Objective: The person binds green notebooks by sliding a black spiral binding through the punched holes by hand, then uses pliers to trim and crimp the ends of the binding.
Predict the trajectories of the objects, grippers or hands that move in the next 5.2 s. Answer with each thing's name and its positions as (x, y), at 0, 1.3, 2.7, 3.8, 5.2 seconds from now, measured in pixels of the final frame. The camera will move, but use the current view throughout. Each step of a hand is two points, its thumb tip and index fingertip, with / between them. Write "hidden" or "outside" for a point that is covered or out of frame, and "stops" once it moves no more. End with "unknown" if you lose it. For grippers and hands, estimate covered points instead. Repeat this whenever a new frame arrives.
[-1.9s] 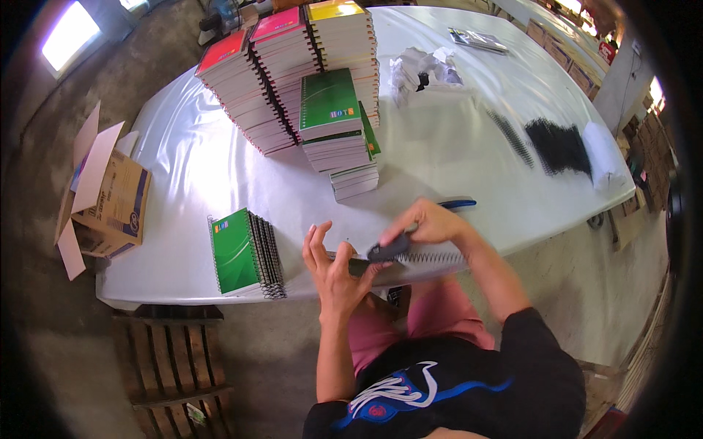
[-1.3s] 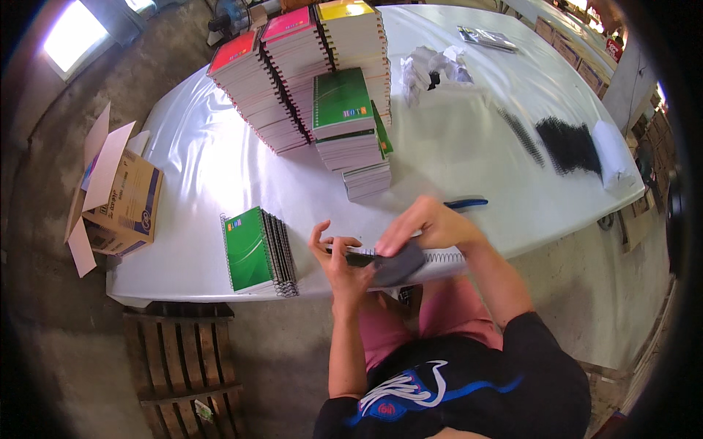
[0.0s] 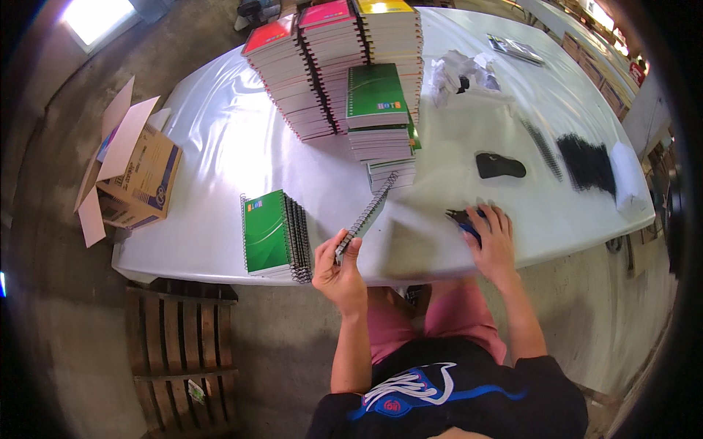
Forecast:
green notebook: (366, 221) (342, 241) (261, 233) stops
green notebook: (376, 91) (376, 91) (376, 91) (372, 226) (378, 245)
black spiral coil: (368, 213) (326, 226) (239, 235) stops
left hand: (359, 238)/(343, 230) (287, 279)/(281, 256) (216, 307)/(212, 274) (345, 235)/(354, 218) (416, 241)/(393, 234)
right hand: (468, 232)/(470, 205) (456, 235)/(457, 209) (318, 142)/(326, 105) (501, 152)/(511, 131) (429, 235)/(423, 233)

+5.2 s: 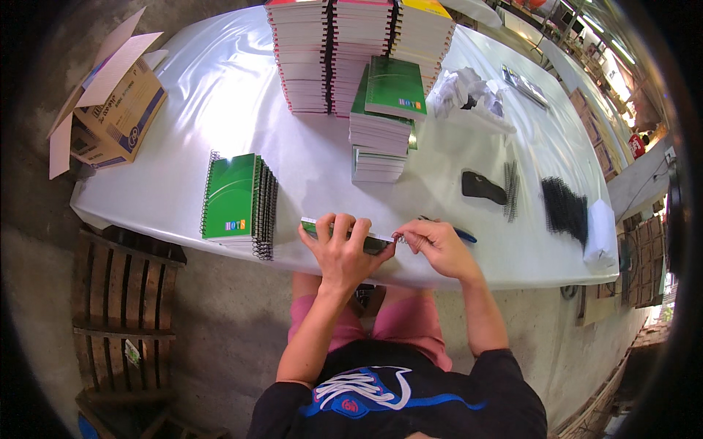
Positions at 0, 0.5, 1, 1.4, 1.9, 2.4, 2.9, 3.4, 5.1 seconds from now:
black rubber pad: (482, 188) (482, 188) (482, 188) (482, 188) (445, 222) (395, 249) (374, 211) (378, 219) (475, 195)
blue-handled pliers: (456, 233) (456, 233) (456, 233) (456, 233) (456, 233) (456, 233) (456, 233) (456, 233) (375, 255)
green notebook: (347, 236) (350, 234) (352, 234) (355, 235) (355, 238) (358, 236) (366, 235) (368, 237) (338, 207)
black spiral coil: (414, 237) (417, 236) (416, 239) (427, 252) (419, 255) (422, 259) (392, 239) (380, 237) (342, 198)
left hand: (388, 241)/(368, 228) (392, 241)/(370, 226) (390, 244)/(367, 222) (393, 247)/(364, 232) (390, 251)/(360, 233) (389, 250)/(356, 229) (381, 242)/(336, 210) (382, 245)/(333, 200) (326, 227)/(309, 209)
right hand: (404, 238)/(398, 235) (405, 236)/(396, 232) (410, 246)/(403, 232) (437, 223)/(428, 210) (446, 225)/(442, 212) (413, 239)/(396, 232) (397, 229)/(378, 217) (377, 217)/(357, 206) (386, 266)/(382, 239)

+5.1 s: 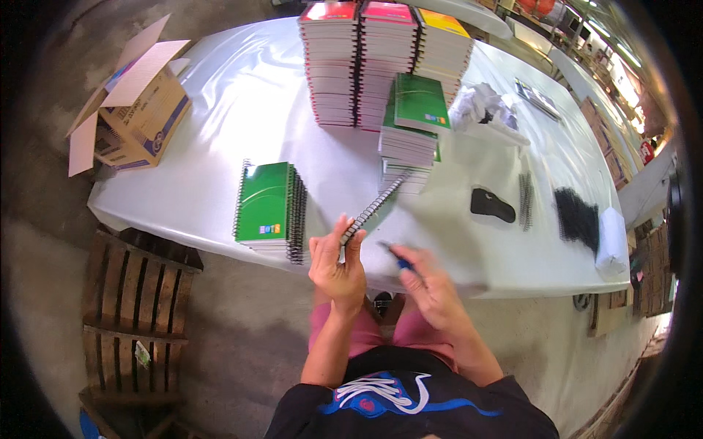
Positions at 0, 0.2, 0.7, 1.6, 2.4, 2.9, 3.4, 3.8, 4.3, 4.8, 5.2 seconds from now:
blue-handled pliers: (402, 261) (460, 241) (469, 248) stops
green notebook: (370, 215) (371, 227) (326, 167) (270, 198) (263, 201) stops
green notebook: (421, 101) (421, 101) (421, 101) (421, 101) (434, 104) (413, 131) (379, 241) (375, 243) (377, 238) (381, 238) (386, 244)
black spiral coil: (375, 206) (366, 208) (308, 187) (244, 197) (239, 199) stops
black spiral coil: hidden hidden hidden hidden hidden hidden (528, 186) (486, 222) (439, 238) (441, 242) (441, 252)
left hand: (357, 234)/(342, 216) (317, 243)/(300, 218) (210, 270)/(186, 252) (243, 219)/(245, 205) (328, 232)/(304, 200) (371, 134)/(372, 120) (396, 248)/(390, 229) (410, 245)/(391, 226) (414, 246)/(395, 228) (413, 248)/(394, 225) (409, 259)/(391, 238)
right hand: (411, 271)/(408, 246) (448, 252)/(459, 230) (342, 136)/(339, 107) (282, 175)/(276, 149) (437, 113)/(455, 101) (433, 174)/(448, 147) (534, 202)/(536, 177) (477, 224)/(469, 196) (434, 241)/(426, 233) (433, 242)/(423, 224) (497, 217)/(487, 197)

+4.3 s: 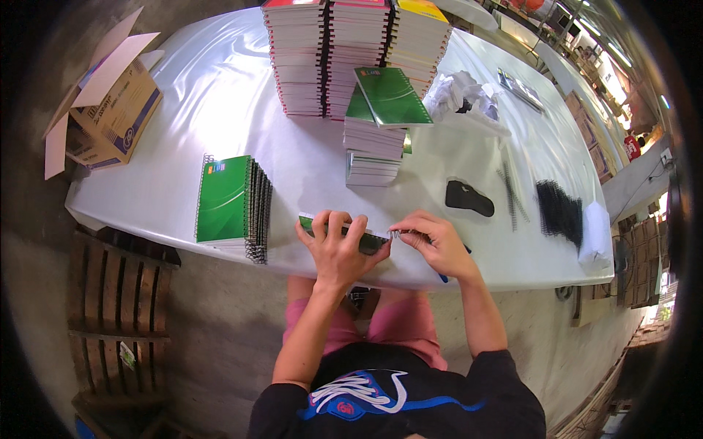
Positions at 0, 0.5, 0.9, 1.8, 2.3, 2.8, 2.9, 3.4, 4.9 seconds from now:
black rubber pad: (468, 199) (468, 199) (463, 194) (427, 250) (354, 226) (346, 215) (398, 186) (477, 199) (477, 199)
blue-handled pliers: (453, 255) (453, 255) (453, 255) (453, 255) (453, 255) (453, 255) (453, 255) (429, 243) (435, 241)
green notebook: (344, 234) (348, 234) (354, 240) (360, 242) (363, 240) (368, 244) (362, 240) (346, 209) (251, 205)
black spiral coil: (410, 234) (411, 239) (412, 248) (401, 257) (388, 247) (381, 237) (370, 230) (350, 202) (223, 196)
left hand: (384, 241)/(363, 223) (383, 244)/(361, 220) (379, 255)/(359, 234) (382, 256)/(351, 233) (374, 246)/(324, 208) (369, 238)/(323, 203) (355, 226)/(325, 209) (334, 226)/(319, 208) (214, 251)/(192, 239)
right hand: (404, 236)/(395, 228) (402, 238)/(392, 218) (474, 210)/(464, 189) (419, 246)/(399, 240) (392, 231)/(367, 222) (385, 215)/(359, 205) (427, 199)/(410, 184) (425, 254)/(434, 228) (287, 179)/(289, 142)

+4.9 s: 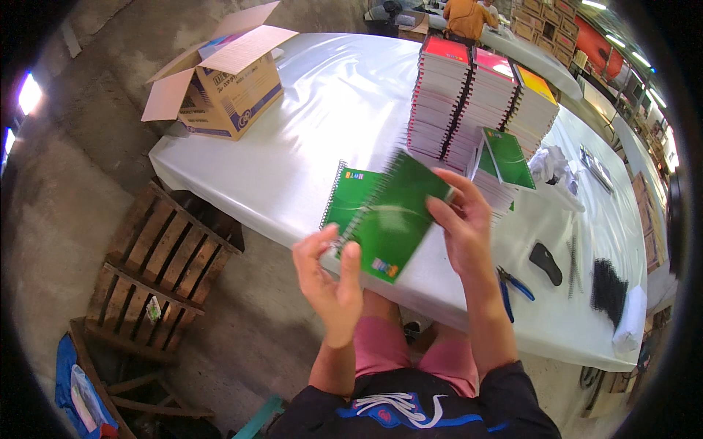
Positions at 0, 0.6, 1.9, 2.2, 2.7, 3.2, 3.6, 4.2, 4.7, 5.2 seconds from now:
black rubber pad: (546, 263) (546, 263) (546, 263) (546, 263) (546, 263) (546, 263) (546, 263) (546, 263) (546, 263) (497, 293)
green notebook: (395, 216) (354, 203) stops
green notebook: (509, 158) (509, 158) (475, 277) (464, 270) (457, 269) (458, 267) (459, 268) (461, 267) (463, 271) (454, 281)
black spiral coil: (368, 201) (332, 191) stops
black spiral coil: hidden hidden hidden (576, 252) (510, 282) (511, 285) (508, 286) (506, 286) (513, 295) (495, 304)
left hand: (350, 245)/(329, 229) (335, 216)/(324, 203) (488, 294)/(475, 261) (488, 285)/(475, 262) (482, 282)/(473, 267) (483, 286)/(472, 271) (486, 284)/(473, 268) (485, 286)/(478, 260) (475, 289)/(479, 265) (469, 298)/(456, 277)
right hand: (427, 204)/(434, 175) (374, 180)/(370, 169) (566, 248)/(577, 236) (578, 268)/(585, 244) (509, 283)/(508, 269) (502, 288)/(501, 277) (502, 290)/(499, 281) (502, 282)/(498, 271) (530, 268)/(529, 250) (506, 303)/(502, 294)

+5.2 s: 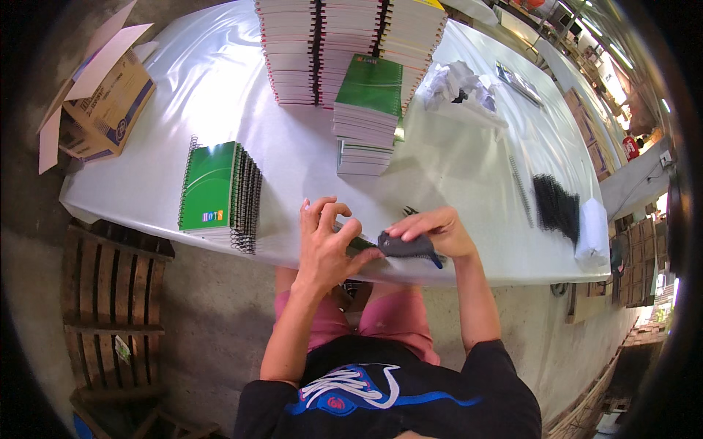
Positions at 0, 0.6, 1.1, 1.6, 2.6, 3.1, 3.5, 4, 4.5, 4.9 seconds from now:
black rubber pad: (405, 245) (394, 244) (414, 239) (371, 236) (463, 191) stops
blue-handled pliers: (431, 244) (431, 244) (431, 244) (431, 244) (431, 244) (365, 252) (347, 273) (414, 226) (404, 244) (404, 244)
green notebook: (354, 238) (355, 241) (360, 234) (346, 228) (359, 218) (334, 198) (328, 195) (305, 212) (228, 135) (206, 193)
black spiral coil: (411, 255) (423, 266) (407, 251) (409, 250) (367, 204) (341, 190) (340, 191) (302, 193) (211, 141) (181, 190)
left hand: (379, 253)/(355, 233) (382, 253)/(354, 235) (379, 249)/(351, 226) (376, 240)/(333, 203) (343, 214)/(338, 206) (329, 221)/(320, 201) (330, 227)/(322, 209) (270, 240)/(235, 223) (156, 243)/(149, 221) (170, 230)/(177, 201)
right hand: (424, 252)/(415, 243) (417, 235)/(403, 229) (404, 237)/(395, 230) (392, 216)/(378, 208) (445, 225)/(455, 200) (365, 271)/(364, 235) (357, 279)/(348, 248) (405, 229)/(418, 198) (252, 87)/(245, 66) (192, 192)/(155, 191)

